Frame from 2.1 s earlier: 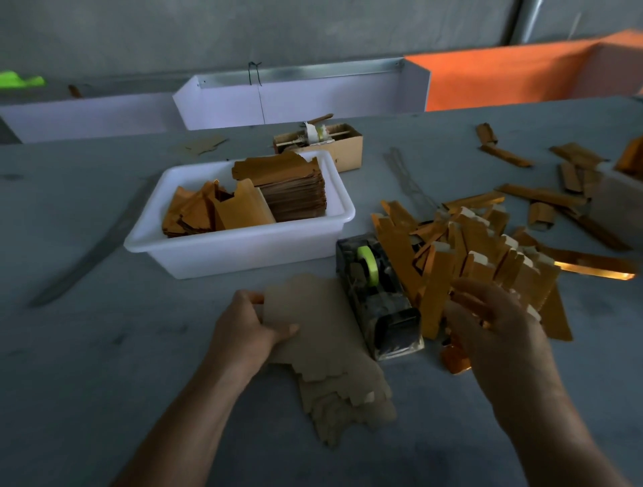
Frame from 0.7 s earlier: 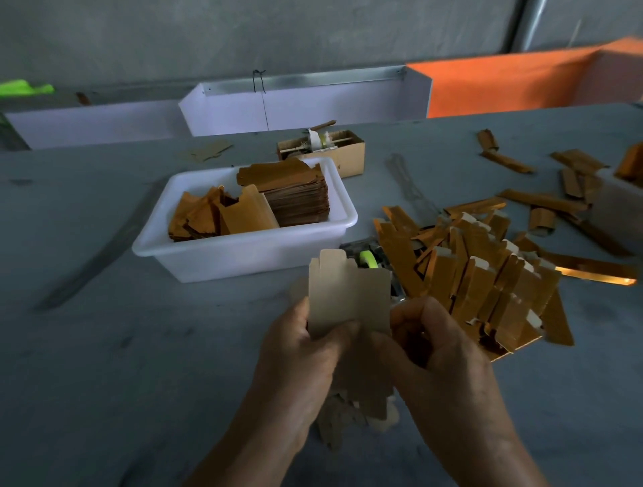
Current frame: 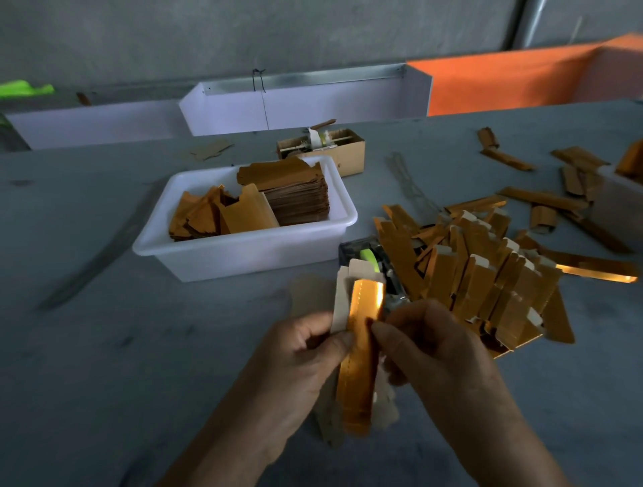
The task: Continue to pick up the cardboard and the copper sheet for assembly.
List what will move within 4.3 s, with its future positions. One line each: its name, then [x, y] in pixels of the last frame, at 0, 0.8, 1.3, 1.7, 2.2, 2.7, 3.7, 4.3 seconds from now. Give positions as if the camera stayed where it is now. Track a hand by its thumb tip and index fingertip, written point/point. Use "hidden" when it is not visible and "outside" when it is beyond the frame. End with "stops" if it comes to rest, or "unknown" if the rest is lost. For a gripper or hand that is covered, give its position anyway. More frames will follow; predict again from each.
copper foil cardboard box blank: [359, 343] [386, 335] [401, 335] [395, 380] [362, 318] [377, 319] [390, 317] [397, 331]
left hand: [358, 329]/[380, 323] [361, 347]/[363, 328] [388, 388]/[394, 361] [406, 377]/[390, 386] [352, 312]/[356, 328] [364, 313]/[371, 329] [380, 305]/[383, 319] [390, 320]/[394, 330]
right hand: [385, 336]/[378, 324] [383, 327]/[366, 332] [382, 330]/[376, 337] [405, 304]/[381, 322] [406, 302]/[406, 310] [388, 302]/[385, 307] [405, 329]/[401, 331] [407, 331]/[390, 314]

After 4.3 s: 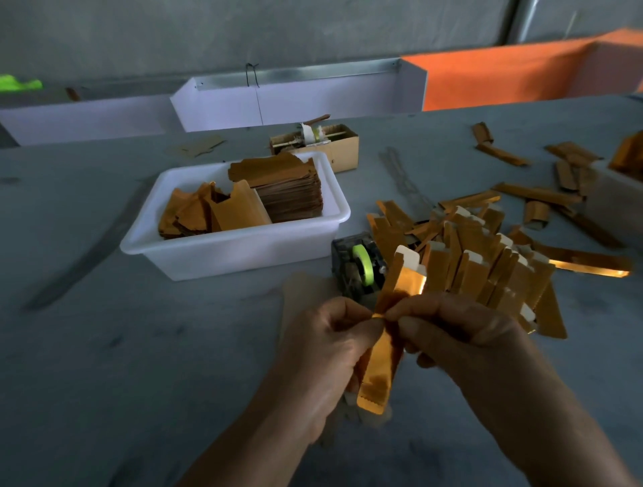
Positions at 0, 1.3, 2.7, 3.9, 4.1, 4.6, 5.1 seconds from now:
copper foil cardboard box blank: [389, 329] [396, 284] [421, 253] stops
copper foil cardboard box blank: hidden hidden [287, 308] [360, 326] [356, 322] [373, 354] [380, 349]
left hand: [382, 318]/[385, 329] [378, 298]/[385, 316] [297, 332]/[284, 319] [370, 330]/[362, 315] [378, 328]/[373, 315] [384, 339]/[398, 337] [372, 337]/[380, 313]
right hand: [398, 329]/[381, 313] [376, 314]/[419, 295] [451, 292]/[450, 271] [378, 332]/[381, 331] [375, 326]/[379, 324] [385, 333]/[388, 309] [381, 322]/[372, 310]

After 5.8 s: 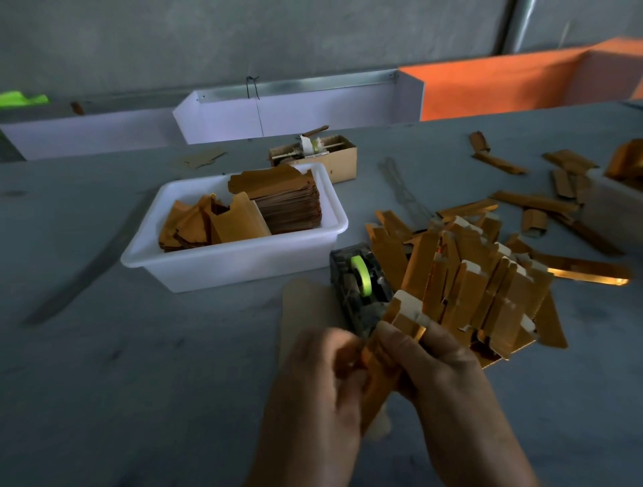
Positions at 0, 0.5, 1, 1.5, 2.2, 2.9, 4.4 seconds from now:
copper foil cardboard box blank: [389, 356] [337, 336] [363, 326] [363, 327] [376, 324] [382, 335] [391, 319]
left hand: [376, 379]/[385, 359] [325, 331]/[329, 345] [348, 319]/[355, 331] [350, 319]/[357, 332] [363, 311]/[366, 324] [378, 329]/[380, 330] [370, 329]/[385, 344]
right hand: [380, 329]/[377, 346] [429, 288]/[421, 296] [377, 312]/[378, 321] [391, 304]/[383, 312] [389, 339]/[390, 346] [393, 340]/[378, 345] [372, 349]/[371, 343]

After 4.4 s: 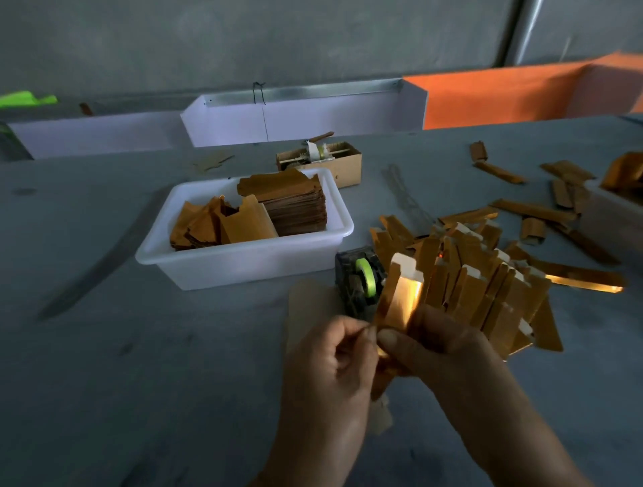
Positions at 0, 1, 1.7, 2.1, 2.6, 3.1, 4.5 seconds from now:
copper foil cardboard box blank: hidden [321, 332] [313, 293] [323, 309] [330, 315] [347, 313] [373, 303]
left hand: [376, 326]/[390, 340] [329, 331]/[299, 337] [314, 302]/[321, 299] [340, 298]/[330, 286] [337, 306]/[332, 298] [359, 317]/[368, 320] [354, 338]/[349, 319]
right hand: [378, 343]/[376, 339] [396, 289]/[404, 262] [359, 290]/[356, 269] [337, 304]/[336, 295] [339, 314]/[355, 305] [353, 313]/[357, 313] [368, 288]/[361, 300]

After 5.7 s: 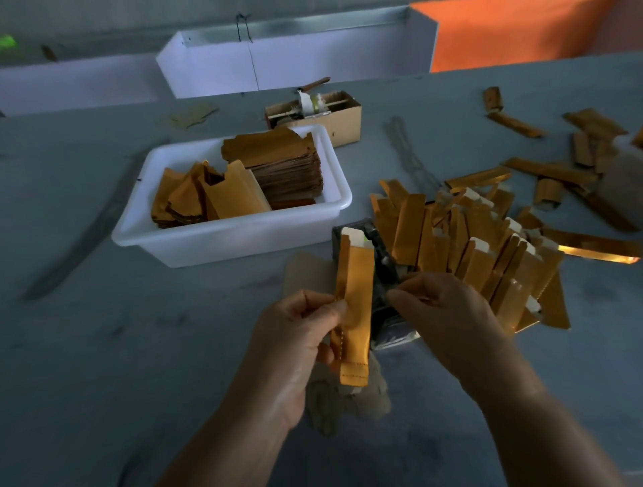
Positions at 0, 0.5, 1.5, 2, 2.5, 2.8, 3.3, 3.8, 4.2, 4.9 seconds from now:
copper foil cardboard box blank: [354, 306] [377, 307] [390, 299] [389, 298] [387, 301] [390, 298] [375, 275] [398, 280] [417, 266] [454, 238]
copper foil cardboard box blank: hidden hidden hidden hidden hidden hidden hidden hidden [315, 301] [287, 266]
left hand: [345, 306]/[347, 317] [361, 300]/[366, 316] [378, 288]/[379, 295] [377, 293]/[381, 295] [382, 303]/[389, 304] [379, 298]/[385, 305] [364, 284]/[368, 286] [318, 284]/[321, 285] [313, 290]/[283, 307] [261, 267]/[260, 276]
right hand: [387, 289]/[389, 303] [382, 295]/[384, 303] [398, 320]/[395, 328] [392, 303]/[381, 303] [380, 299]/[403, 278] [379, 299]/[400, 280] [391, 280]/[413, 265] [392, 272]/[388, 254] [440, 241]/[463, 209] [394, 260]/[388, 246]

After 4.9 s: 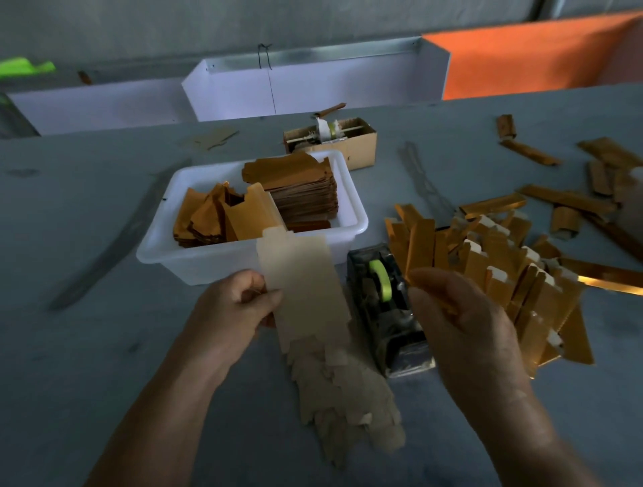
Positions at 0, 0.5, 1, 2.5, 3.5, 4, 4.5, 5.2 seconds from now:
copper foil cardboard box blank: [303, 289] [356, 316] [351, 323] [389, 318] [357, 332] [377, 345] [384, 340] [401, 330]
left hand: [279, 289]/[277, 299] [345, 308]/[337, 312] [360, 309]/[355, 297] [363, 359]/[359, 331] [349, 327]/[354, 334] [364, 333]/[369, 339] [373, 325]/[375, 337] [394, 313]/[392, 325]
right hand: [411, 289]/[405, 274] [387, 305]/[381, 298] [374, 313]/[379, 314] [380, 306]/[377, 314] [435, 282]/[424, 290] [397, 323]/[399, 333] [416, 325]/[412, 336] [410, 348]/[413, 362]

